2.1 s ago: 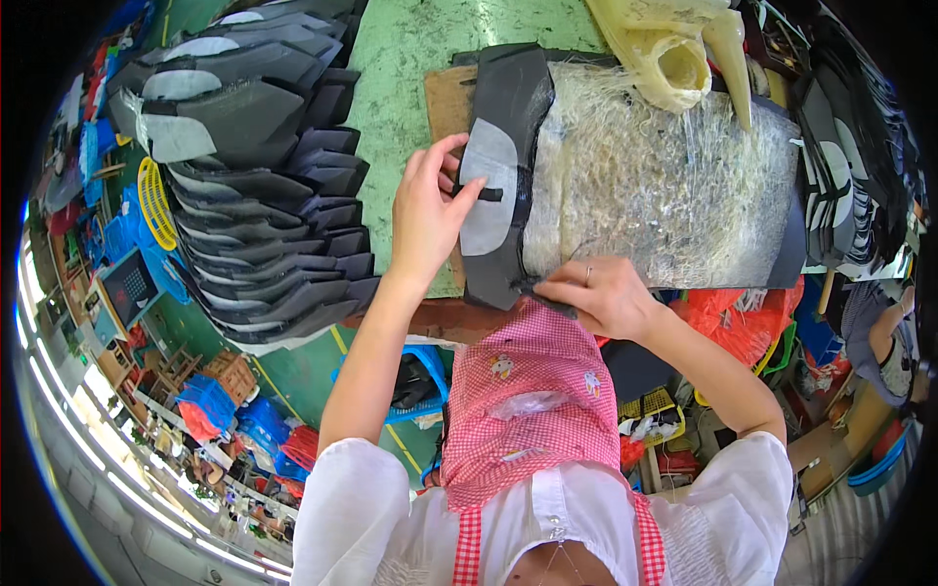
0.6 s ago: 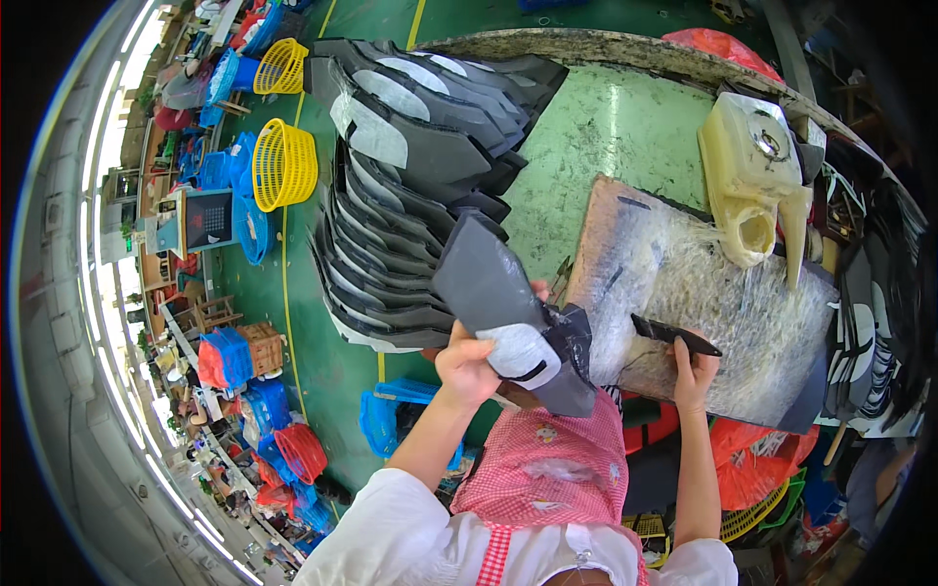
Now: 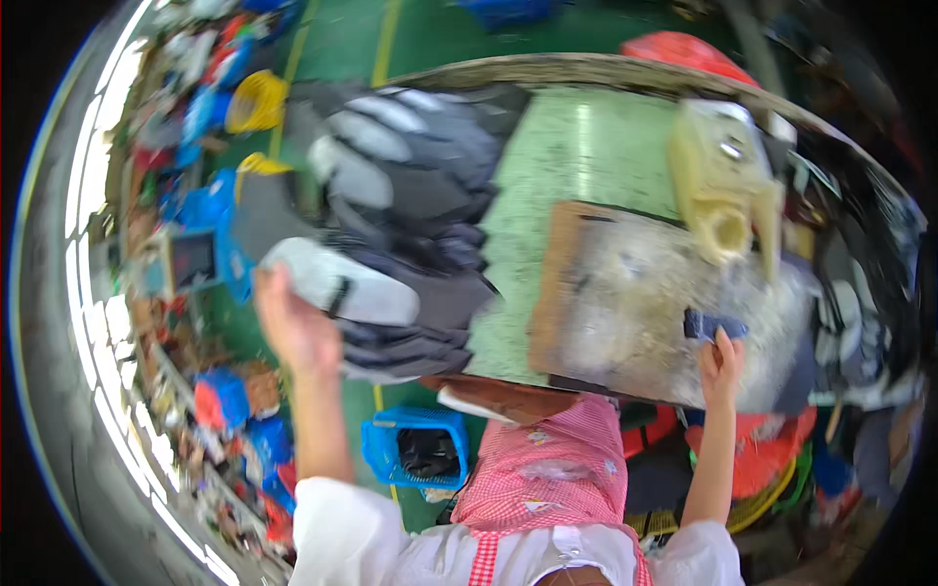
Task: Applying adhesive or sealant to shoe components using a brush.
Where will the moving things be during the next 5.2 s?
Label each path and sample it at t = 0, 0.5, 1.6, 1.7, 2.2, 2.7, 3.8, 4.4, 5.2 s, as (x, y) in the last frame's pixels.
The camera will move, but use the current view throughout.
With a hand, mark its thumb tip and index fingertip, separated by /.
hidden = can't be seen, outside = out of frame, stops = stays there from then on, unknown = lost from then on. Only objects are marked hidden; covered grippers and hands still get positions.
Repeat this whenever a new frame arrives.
black shoe piece with white patch: (352, 278) (381, 216) stops
stack of black shoe pieces: hidden (833, 289) (676, 408) (659, 410) (576, 419) (530, 411) (576, 289) (590, 293) (578, 295)
black shoe piece with white patch: hidden hidden hidden hidden hidden hidden hidden (525, 347) (583, 302)
left hand: (273, 274)/(269, 257) (267, 178)/(241, 159) (650, 384)/(666, 373) (644, 390)/(666, 370) (535, 380)/(567, 384) (472, 363)/(522, 360) (581, 288)/(561, 259) (469, 359)/(488, 309) (578, 272)/(558, 260)
right hand: (720, 328)/(717, 346) (842, 323)/(845, 319) (706, 436)/(711, 416) (719, 421)/(718, 411) (792, 289)/(809, 254) (847, 206)/(872, 195) (575, 373)/(586, 362) (529, 433)/(532, 394) (738, 355)/(747, 347)

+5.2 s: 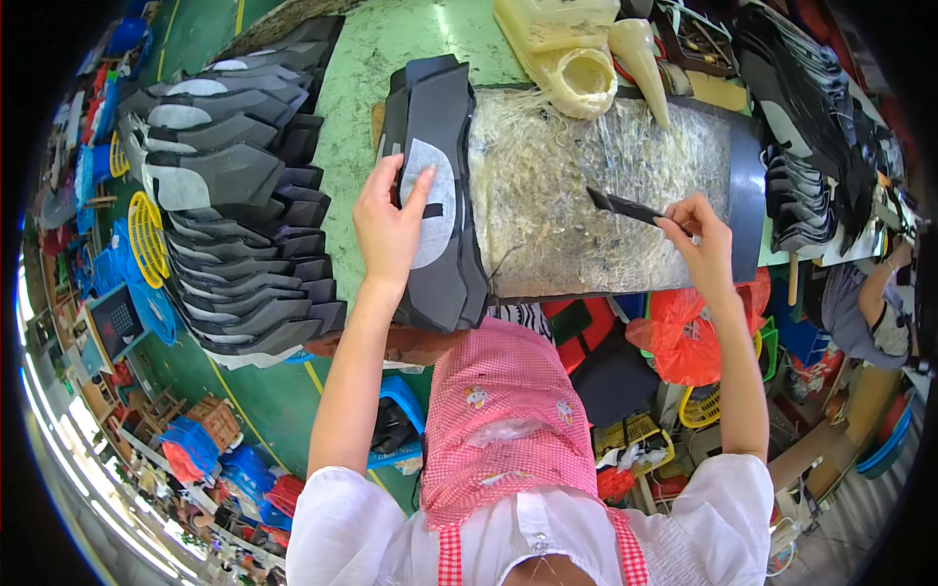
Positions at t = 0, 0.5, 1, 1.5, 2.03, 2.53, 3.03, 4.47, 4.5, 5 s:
black glue brush: (633, 209) (572, 94) (641, 76) (524, 115) (488, 302) (424, 216) (532, 225) (508, 301) (508, 303) (537, 226)
black shoe piece with white patch: (438, 201) (433, 195) (433, 195) (433, 195) (433, 195) (427, 198) (211, 228) (205, 204) stops
left hand: (429, 172)/(407, 167) (436, 167)/(412, 164) (417, 166)/(401, 167) (413, 166)/(398, 166) (410, 163)/(397, 163) (372, 144)/(408, 163) (192, 249)/(178, 235) (428, 209)/(408, 164) (428, 208)/(408, 164) (428, 182)/(433, 181)
right hand: (661, 227)/(670, 217) (595, 102)/(566, 79) (635, 78)/(636, 77) (507, 140)/(507, 122) (507, 293)/(483, 279) (481, 237)/(447, 219) (541, 235)/(520, 210) (521, 270)/(499, 258) (522, 271)/(499, 260) (542, 237)/(532, 214)

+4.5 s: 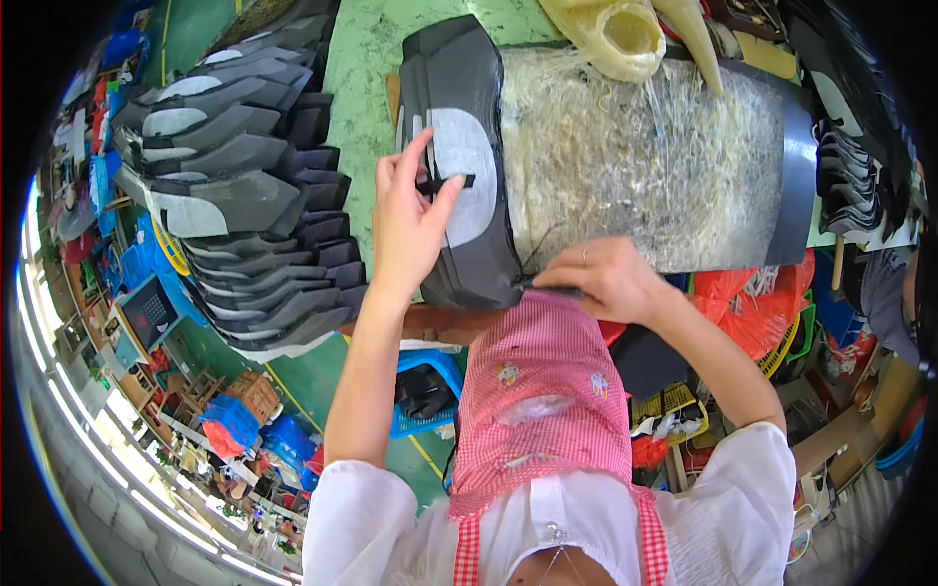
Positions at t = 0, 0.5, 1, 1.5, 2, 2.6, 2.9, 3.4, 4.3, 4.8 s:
black glue brush: (550, 289) (580, 201) (604, 193) (661, 46) (536, 80) (539, 248) (478, 231) (604, 203) (656, 178) (656, 178)
black shoe piece with white patch: (469, 173) (464, 179) (200, 284) (206, 202) (206, 202) (206, 202) (206, 202) (206, 202) (206, 202) hidden
black shoe piece with white patch: hidden hidden (461, 172) (461, 172) (461, 172) (461, 172) (461, 172) (389, 234) (469, 193) (435, 233)
left hand: (458, 184)/(431, 137) (455, 156)/(461, 153) (168, 307)/(154, 289) (326, 189)/(313, 165) (451, 196)/(420, 149) (435, 183)/(413, 140) (401, 166)/(420, 142) (350, 233)/(369, 185) (493, 249)/(470, 243) (439, 280)/(409, 266)
right hand: (563, 250)/(538, 239) (585, 211)/(574, 187) (606, 199)/(597, 182) (673, 51)/(675, 41) (541, 104)/(543, 91) (556, 265)/(529, 241) (528, 251)/(493, 238) (602, 207)/(599, 197) (551, 264)/(552, 251) (678, 210)/(680, 206)

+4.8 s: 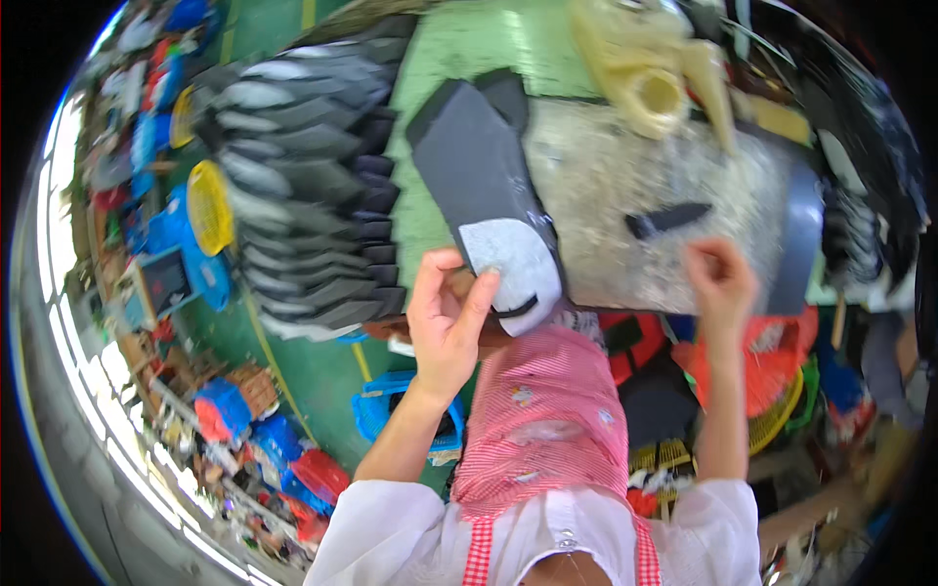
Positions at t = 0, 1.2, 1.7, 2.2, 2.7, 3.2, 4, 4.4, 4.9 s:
black glue brush: (668, 220) (681, 235) (696, 130) (574, 150) (559, 248) (551, 159) (602, 263) (609, 245) (668, 125)
black shoe piece with white patch: (495, 234) (291, 170) (291, 170) (291, 170) (291, 170) (291, 170) hidden hidden hidden
black shoe piece with white patch: hidden (505, 203) (505, 203) (505, 203) (505, 203) (505, 203) (349, 326) (284, 241) (283, 245)
left hand: (491, 273)/(469, 256) (501, 208)/(472, 167) (493, 208)/(471, 173) (496, 204)/(475, 169) (496, 203)/(473, 169) (461, 162)/(476, 156) (317, 343)/(361, 258) (235, 238)/(224, 231) (470, 200)/(459, 165)
right hand: (691, 254)/(693, 251) (714, 251)/(717, 230) (686, 152)/(687, 136) (589, 143)/(592, 133) (574, 263)/(567, 253) (556, 191)/(543, 173) (616, 267)/(611, 259) (627, 246)/(627, 240) (664, 131)/(668, 125)

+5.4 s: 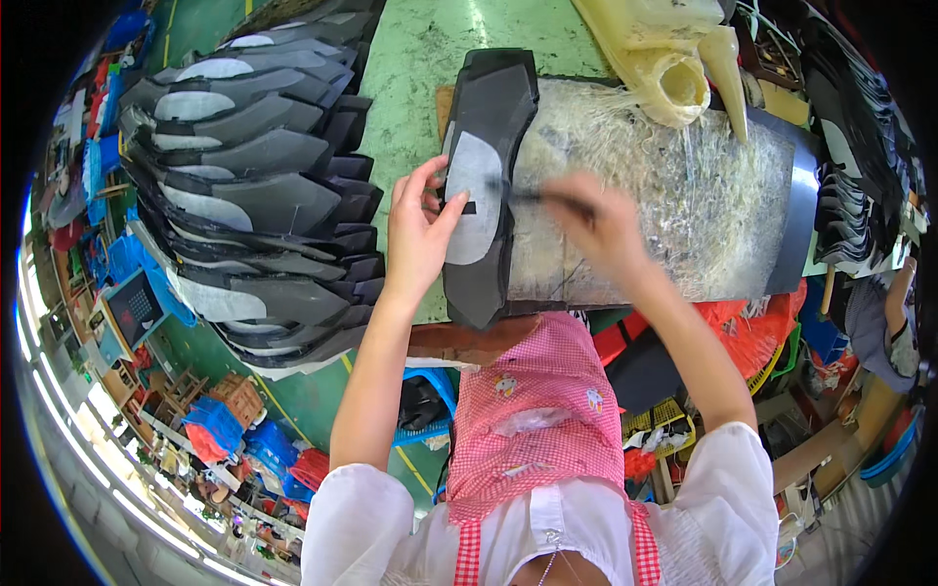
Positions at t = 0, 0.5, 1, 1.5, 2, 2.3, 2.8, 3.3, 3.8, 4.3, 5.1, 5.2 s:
black glue brush: (545, 198) (544, 183) (594, 237) (610, 232) (606, 229) (609, 230) (601, 237) (603, 234) (677, 186) (662, 133) (539, 296) (536, 307)
black shoe piece with white patch: (482, 195) (477, 200) (446, 230) (240, 377) (241, 297) (241, 297) (241, 297) (241, 297) hidden hidden hidden hidden
black shoe piece with white patch: hidden hidden hidden (466, 200) (466, 200) (478, 196) (427, 224) (424, 235) (470, 211) (487, 215) (490, 203) (485, 204)
left hand: (461, 196)/(445, 159) (449, 172)/(442, 147) (417, 212)/(424, 175) (202, 382)/(182, 360) (437, 256)/(404, 217) (448, 237)/(448, 240) (354, 231)/(438, 187) (377, 280)/(430, 219) (456, 272)/(442, 190) (470, 255)/(462, 243) (467, 249)/(449, 235) (457, 243)/(448, 228)
right hand: (551, 211)/(546, 194) (545, 213)/(538, 182) (598, 249)/(593, 233) (612, 243)/(608, 233) (609, 238)/(606, 225) (614, 239)/(613, 224) (605, 245)/(603, 233) (609, 243)/(608, 231) (687, 191)/(685, 182) (667, 134)/(663, 123) (570, 310)/(549, 295) (564, 319)/(550, 306)

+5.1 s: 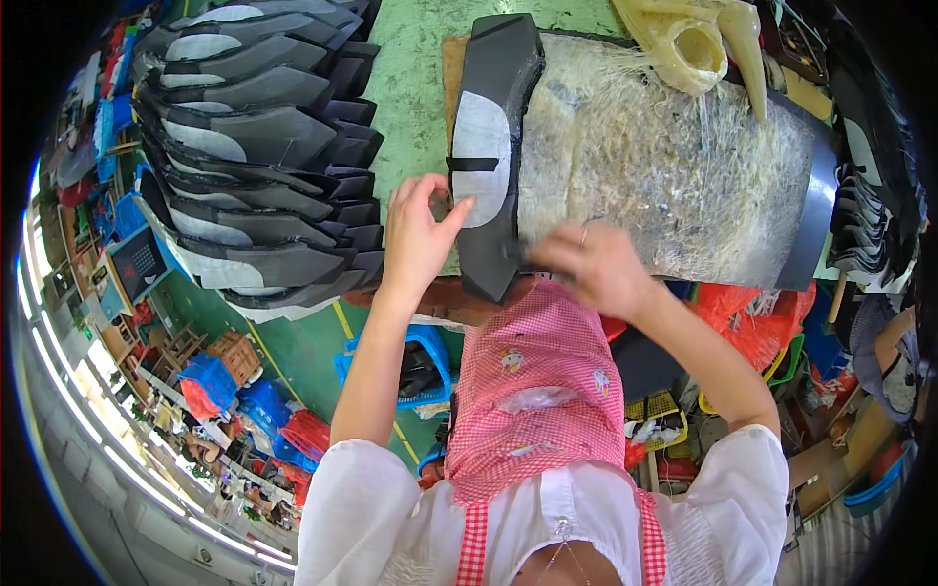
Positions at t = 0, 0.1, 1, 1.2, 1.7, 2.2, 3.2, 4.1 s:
black glue brush: (535, 259) (531, 270) (604, 192) (638, 175) (681, 181) (651, 183) hidden (691, 193)
black shoe piece with white patch: (491, 158) (486, 158) (446, 229) (247, 321) (214, 292) stops
thick stack of black shoe pieces: hidden hidden hidden hidden (874, 128) (867, 123) (737, 198) (466, 150)
left hand: (463, 203)/(446, 188) (453, 196)/(446, 181) (421, 276)/(416, 256) (223, 329)/(214, 315) (265, 262)/(237, 231) (482, 222)/(458, 167) (508, 205)/(541, 166) (396, 103)/(417, 102)
right hand: (565, 274)/(544, 256) (558, 282)/(544, 267) (608, 204)/(603, 189) (641, 183)/(640, 190) (715, 205)/(714, 221) (854, 160)/(893, 141) (737, 355)/(780, 239) (719, 215)/(733, 190)

